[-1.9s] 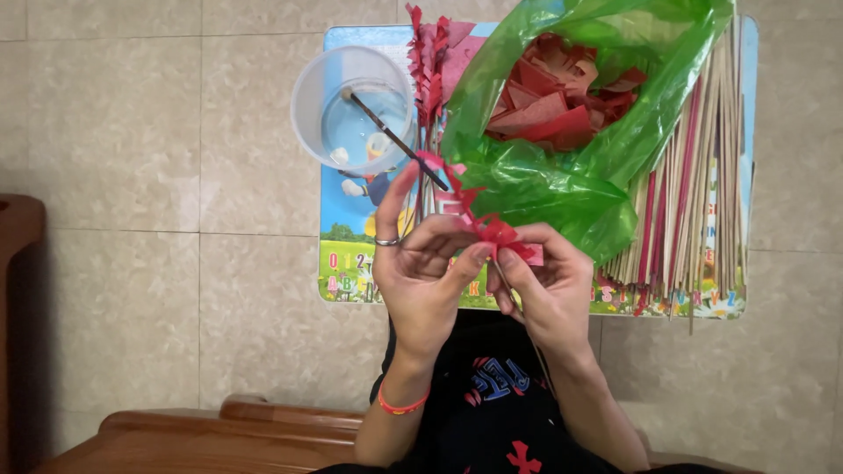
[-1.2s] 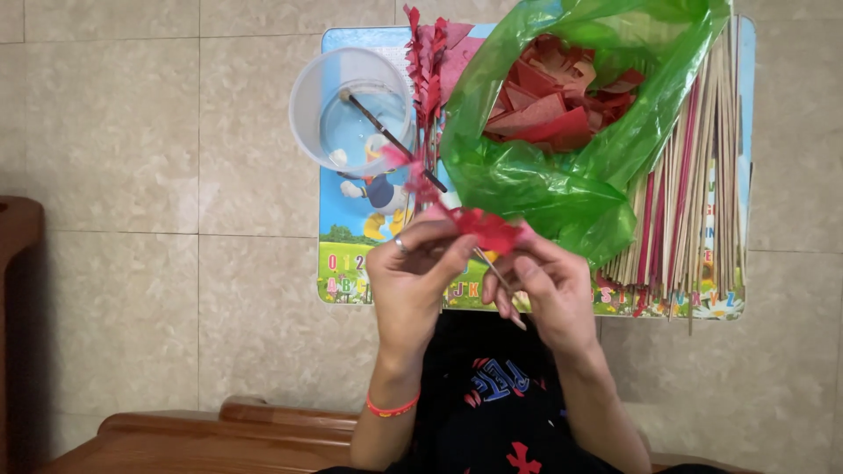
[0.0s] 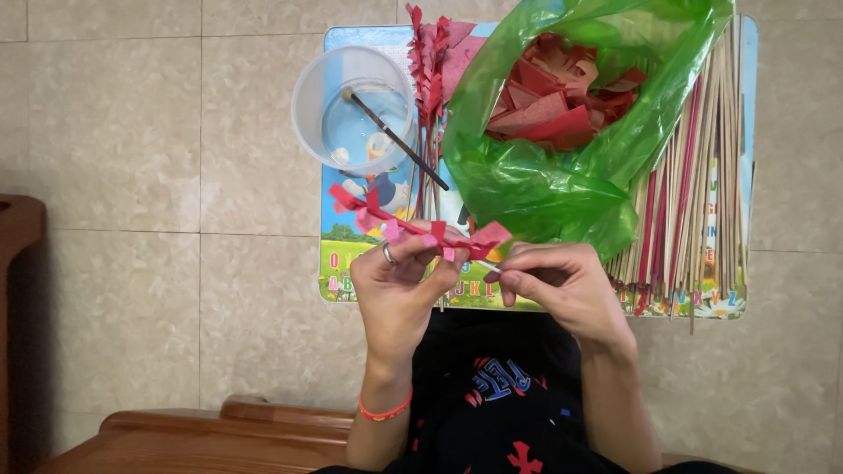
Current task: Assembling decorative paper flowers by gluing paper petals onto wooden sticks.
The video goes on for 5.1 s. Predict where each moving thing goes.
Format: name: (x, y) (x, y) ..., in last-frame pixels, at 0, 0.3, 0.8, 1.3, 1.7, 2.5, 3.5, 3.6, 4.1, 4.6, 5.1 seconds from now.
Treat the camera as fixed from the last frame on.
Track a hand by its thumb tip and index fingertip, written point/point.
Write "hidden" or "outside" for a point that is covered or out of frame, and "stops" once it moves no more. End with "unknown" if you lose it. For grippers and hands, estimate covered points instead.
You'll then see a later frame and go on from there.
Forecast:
left hand: (455, 258)/(445, 236) (463, 257)/(456, 239) (455, 278)/(460, 254) (454, 269)/(456, 250) (473, 276)/(460, 254) (463, 260)/(448, 226) (467, 257)/(455, 240) (461, 252)/(452, 234) (477, 262)/(449, 210) (481, 267)/(439, 197) (471, 263)/(457, 245)
right hand: (504, 278)/(495, 276) (499, 279)/(491, 271) (504, 278)/(496, 275) (503, 283)/(496, 288) (500, 287)/(491, 283) (500, 286)/(490, 281) (496, 278)/(492, 262) (494, 274)/(492, 256) (503, 276)/(493, 279) (502, 277)/(498, 266) (495, 282)/(488, 273)

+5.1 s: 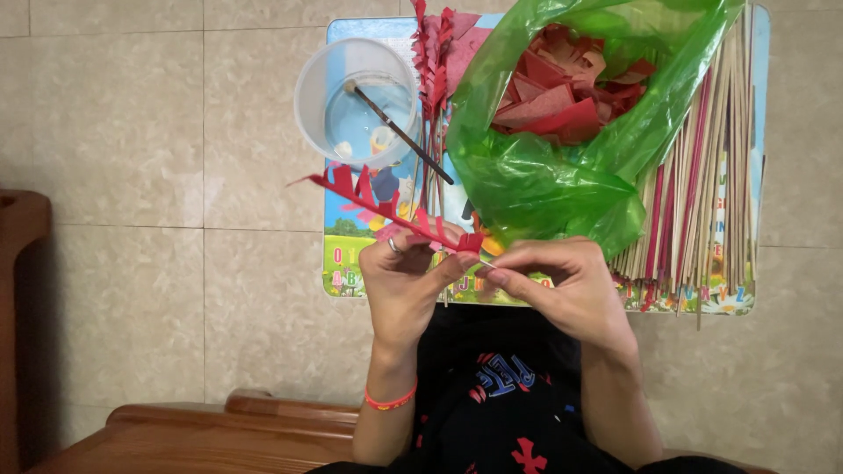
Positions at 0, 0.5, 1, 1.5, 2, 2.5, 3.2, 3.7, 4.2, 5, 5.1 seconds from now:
stick with red paper fringe: (445, 244) (352, 236) (316, 209) (325, 207) (325, 209) (329, 199) (361, 188) (360, 193) (335, 205) (324, 212) (323, 210)
dark-handled paintbrush: (399, 133) (399, 133) (378, 117) (359, 102) (373, 102) (409, 148) (376, 137) stops
left hand: (470, 256)/(456, 239) (361, 239)/(345, 233) (318, 206)/(312, 213) (327, 205)/(319, 212) (327, 205)/(318, 211) (331, 199)/(322, 200) (360, 189)/(344, 181) (358, 191)/(336, 184) (344, 205)/(324, 190) (334, 219)/(332, 212) (336, 220)/(331, 213)
right hand: (495, 276)/(488, 267) (384, 171)/(381, 154) (276, 103)/(338, 144) (281, 127)/(345, 163) (290, 133)/(349, 160) (290, 72)/(326, 126) (385, 146)/(362, 176) (421, 157)/(395, 158) (384, 245)/(371, 206) (393, 260)/(376, 238) (389, 261)/(377, 239)

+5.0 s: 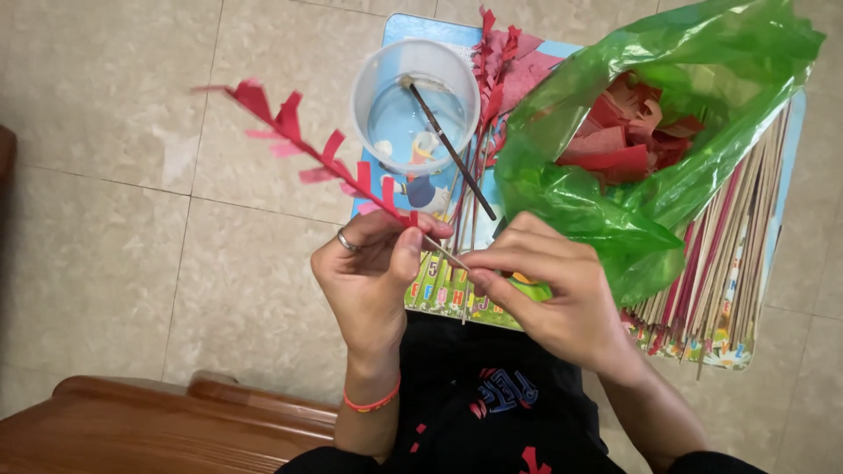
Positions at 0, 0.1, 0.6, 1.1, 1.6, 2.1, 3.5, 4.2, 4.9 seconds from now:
stick with red paper fringe: (395, 216) (395, 213) (409, 207) (495, 167) (488, 129) stops
thin wooden stick with red side: hidden hidden hidden hidden hidden hidden (760, 228) (742, 182) (637, 189)
pink-red paper triangle: hidden hidden hidden hidden hidden hidden hidden (663, 91) (505, 219)
left hand: (416, 228)/(417, 221) (418, 230)/(416, 222) (427, 225)/(433, 215) (405, 211)/(417, 197) (371, 239)/(394, 233) (400, 235)/(400, 216) (635, 147)/(628, 116) (636, 148)/(645, 104) (477, 251)/(489, 228)
right hand: (475, 281)/(465, 257) (471, 281)/(466, 258) (472, 260)/(488, 248) (502, 225)/(514, 220) (494, 143)/(502, 143) (657, 243)/(643, 246) (728, 289)/(727, 287) (712, 279)/(693, 270) (619, 283)/(601, 277)

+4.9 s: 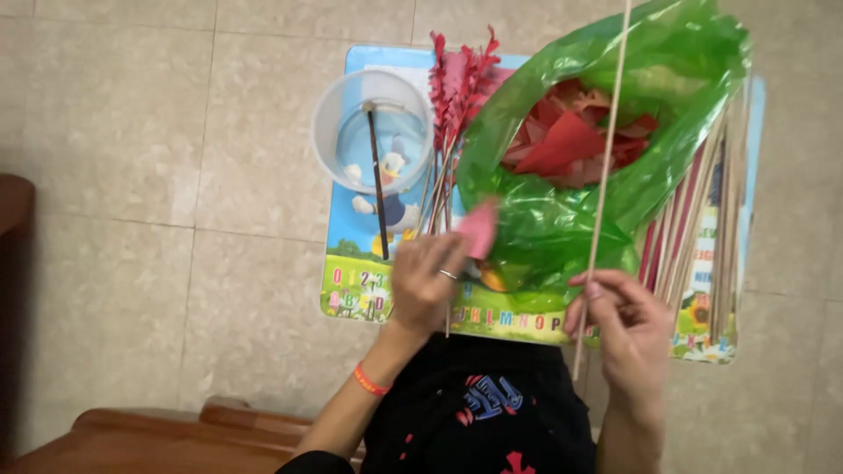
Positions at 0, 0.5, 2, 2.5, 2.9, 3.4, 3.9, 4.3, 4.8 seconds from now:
dark-handled paintbrush: (377, 180) (377, 180) (423, 149) (461, 199) (447, 176) (443, 169) (441, 160) (450, 169) (452, 194)
thin wooden stick with red side: (602, 191) (473, 245) (349, 230) (369, 237) stops
pink-red paper triangle: (478, 229) (433, 222) (422, 232) stops
left hand: (456, 261)/(464, 239) (435, 255)/(425, 233) (354, 265)/(361, 239) (366, 261)/(370, 236) stops
right hand: (593, 284)/(577, 279) (476, 336)/(473, 328) (440, 143)/(425, 146) (502, 194)/(475, 199) (475, 176)/(457, 176) (470, 174)/(450, 172) (470, 168)/(450, 164) (479, 171)/(458, 170) (487, 195)/(463, 196)

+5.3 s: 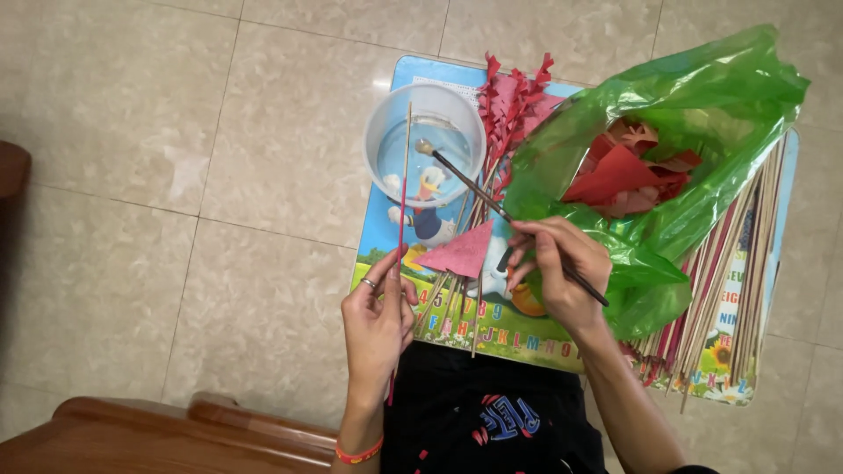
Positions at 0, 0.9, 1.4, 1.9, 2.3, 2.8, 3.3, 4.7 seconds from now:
dark-handled paintbrush: (512, 222) (517, 196) (520, 184) (510, 188) (514, 192) (477, 192) stops
thin wooden stick with red side: (400, 249) (406, 247) (405, 243) (404, 248) (397, 244) (385, 237) (396, 232) (539, 231)
pink-red paper triangle: (462, 253) (462, 253) (462, 253) (462, 253) (462, 253) (462, 253) (474, 271) (516, 263)
left hand: (396, 272)/(406, 246) (403, 277)/(404, 250) (402, 276)/(403, 249) (401, 275)/(402, 248) (393, 275)/(401, 249) (384, 283)/(393, 254) (394, 282)/(403, 252) (472, 294)/(466, 256)
right hand: (541, 232)/(516, 226) (547, 204)/(522, 197) (547, 190)/(523, 183) (534, 195)/(510, 186) (529, 194)/(510, 185) (489, 257)/(500, 229) (489, 288)/(482, 271) (520, 259)/(515, 241)

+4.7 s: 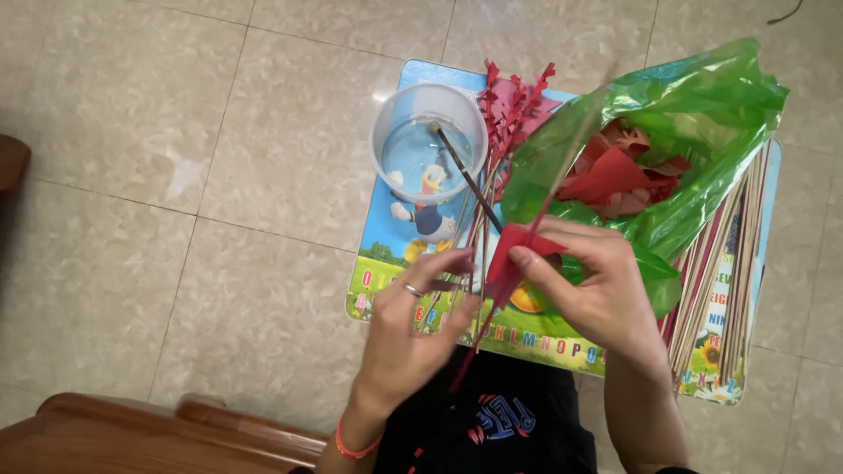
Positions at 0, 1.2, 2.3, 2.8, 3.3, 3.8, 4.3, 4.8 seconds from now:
thin wooden stick with red side: (535, 230) (527, 272) (519, 266) (505, 263) (511, 289) (541, 307) (480, 334) (479, 335)
pink-red paper triangle: (512, 259) (459, 247) (505, 232) (496, 233) (493, 252) (467, 244) (445, 238) (449, 240)
left hand: (469, 289)/(465, 252) (430, 238)/(430, 213) (450, 239)/(466, 217) (471, 247)/(474, 225) (471, 250)/(473, 223) (448, 281)/(413, 221) (409, 275)/(413, 248) (406, 277)/(425, 245)
right hand: (516, 256)/(511, 240) (529, 305)/(504, 271) (510, 267)/(517, 239) (506, 274)/(509, 250) (511, 287)/(505, 257) (529, 318)/(499, 291) (494, 349)/(464, 343) (493, 349)/(464, 351)

